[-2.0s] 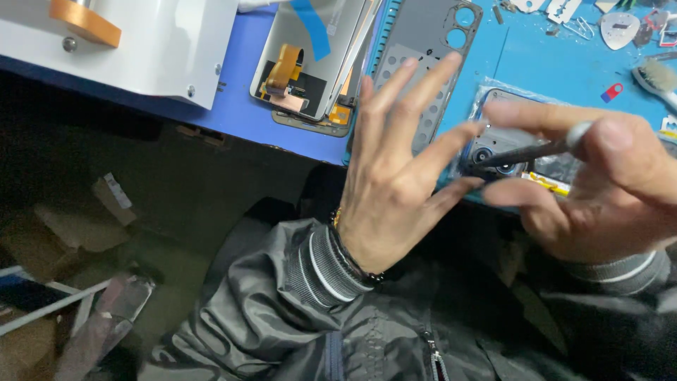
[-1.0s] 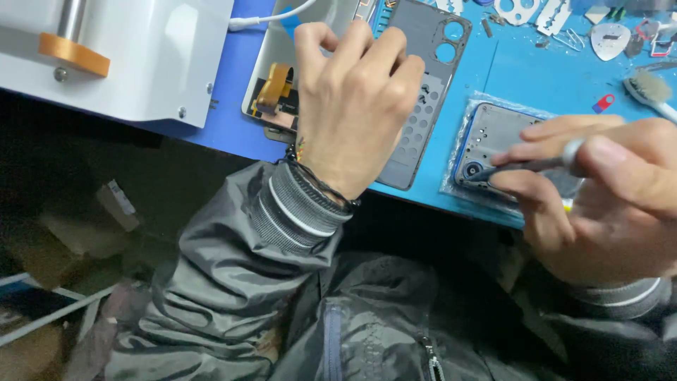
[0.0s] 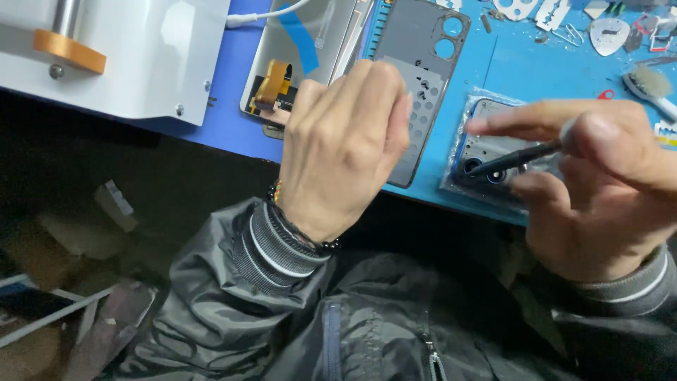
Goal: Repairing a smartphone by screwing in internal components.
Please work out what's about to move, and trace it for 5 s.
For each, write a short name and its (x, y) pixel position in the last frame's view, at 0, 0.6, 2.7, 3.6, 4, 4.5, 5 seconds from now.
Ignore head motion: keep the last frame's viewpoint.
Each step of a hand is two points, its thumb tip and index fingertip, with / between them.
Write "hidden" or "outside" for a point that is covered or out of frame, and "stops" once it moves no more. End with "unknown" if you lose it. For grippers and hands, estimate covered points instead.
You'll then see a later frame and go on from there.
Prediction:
dark precision screwdriver with silver cap: (524, 157) (517, 166) (527, 175) (542, 183) (550, 180) (534, 195) (528, 180)
left hand: (397, 90)/(393, 94) (439, 190)/(463, 161) (474, 186)/(473, 183) (486, 188)/(505, 103) (480, 186)/(507, 101) (493, 191)/(504, 103) (491, 194)/(506, 104)
right hand: (513, 171)/(605, 127) (476, 163)/(555, 138) (497, 187)/(517, 158) (527, 172)/(586, 156) (514, 181)/(541, 165) (530, 189)/(519, 190) (503, 183)/(548, 182)

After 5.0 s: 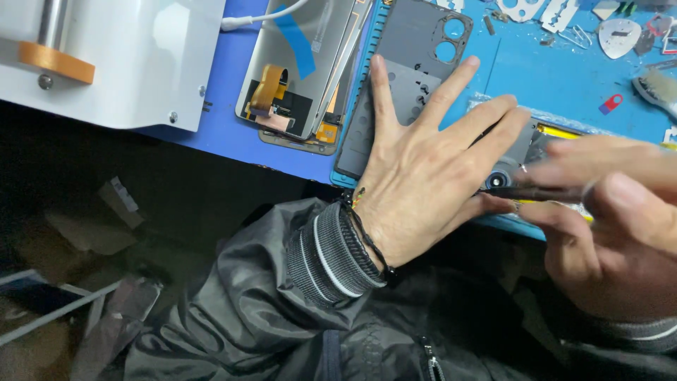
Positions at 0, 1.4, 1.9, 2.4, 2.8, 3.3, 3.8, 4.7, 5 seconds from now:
dark precision screwdriver with silver cap: (545, 194) (646, 172) (639, 179) (642, 182) (655, 178) (653, 188) (651, 186) (641, 190) (656, 185)
left hand: (502, 203)/(522, 110) (399, 73)/(405, 66) (411, 54)/(409, 79) (414, 60)/(410, 78) (423, 28)/(429, 42) (517, 168)/(529, 174) (548, 176)/(545, 178) (548, 180)/(547, 180) (545, 181)/(545, 181)
right hand: (516, 194)/(569, 199) (659, 171)/outside outside/(665, 135) outside/(669, 147) outside outside/(664, 195) outside/(674, 165) outside/(648, 209) (626, 161)/(618, 199)

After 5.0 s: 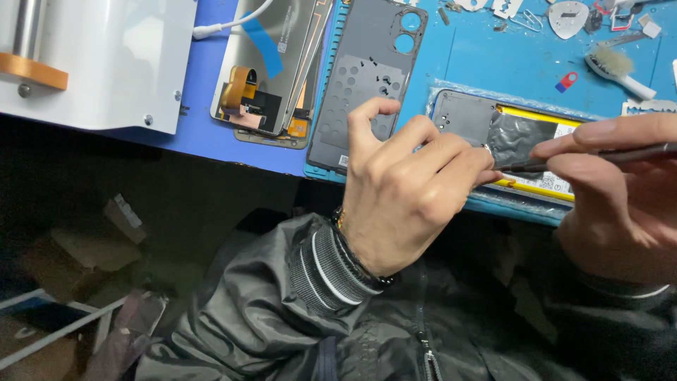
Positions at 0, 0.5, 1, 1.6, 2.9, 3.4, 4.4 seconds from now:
dark precision screwdriver with silver cap: (598, 158) (577, 167) (559, 153) (562, 179) (558, 184) (543, 159) (667, 182)
left hand: (487, 160)/(485, 159) (496, 192)/(481, 172) (487, 193)/(480, 169) (343, 79)/(342, 17) (384, 107)/(383, 109) (459, 187)/(454, 184) (565, 164)/(576, 164)
right hand: (568, 137)/(567, 174) (559, 160)/(592, 165) (562, 158)/(588, 132) (545, 178)/(535, 187) (506, 169)/(504, 175) (514, 150)/(549, 158) outside

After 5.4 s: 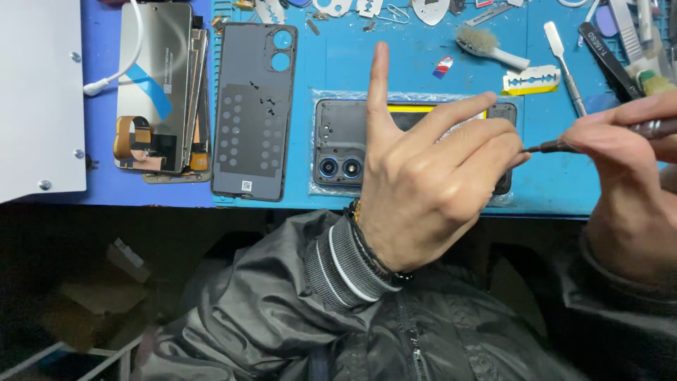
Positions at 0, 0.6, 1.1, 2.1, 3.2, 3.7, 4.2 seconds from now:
dark precision screwdriver with silver cap: (613, 135) (611, 138) (598, 150) (606, 140) (594, 131) (601, 129) (592, 121)
left hand: (524, 148)/(515, 141) (530, 181)/(501, 163) (481, 200)/(481, 101) (467, 181)/(470, 125) (473, 176)/(478, 122) (489, 151)/(492, 82) (211, 99)/(222, 83)
right hand: (579, 133)/(570, 140) (548, 131)/(550, 144) (576, 157)/(574, 155) (559, 162)/(550, 143) (568, 145)/(561, 131) (627, 125)/(602, 108) (609, 141)/(603, 99)

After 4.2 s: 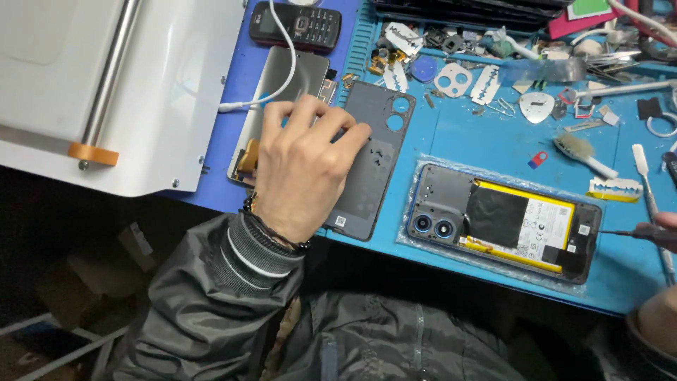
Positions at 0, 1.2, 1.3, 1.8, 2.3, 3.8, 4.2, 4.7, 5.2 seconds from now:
dark precision screwdriver with silver cap: (651, 233) outside outside outside outside outside outside outside outside
left hand: (348, 136)/(363, 127) (408, 148)/(410, 157) (513, 204)/(505, 203) (601, 239)/(625, 229) (616, 244)/(625, 233) (592, 296)/(607, 217) (543, 281)/(556, 192) (531, 274)/(550, 193) (540, 272)/(551, 197)
right hand: (668, 255)/(661, 216) outside outside outside outside outside outside (669, 255)/(651, 256) outside

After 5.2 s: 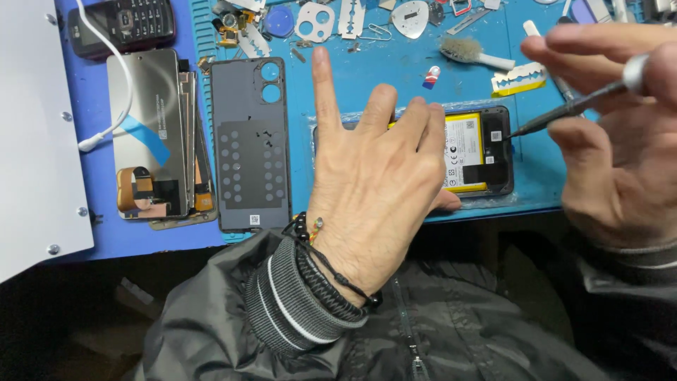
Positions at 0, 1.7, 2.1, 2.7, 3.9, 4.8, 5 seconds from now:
dark precision screwdriver with silver cap: (577, 106) hidden (571, 98) (576, 123) (603, 130) (596, 87) (576, 85)
left hand: (450, 194)/(428, 114) (197, 157)/(194, 154) (226, 123)/(216, 128) (408, 164)/(399, 163) (512, 144)/(496, 138) (486, 131)/(485, 129) (485, 133)/(488, 120)

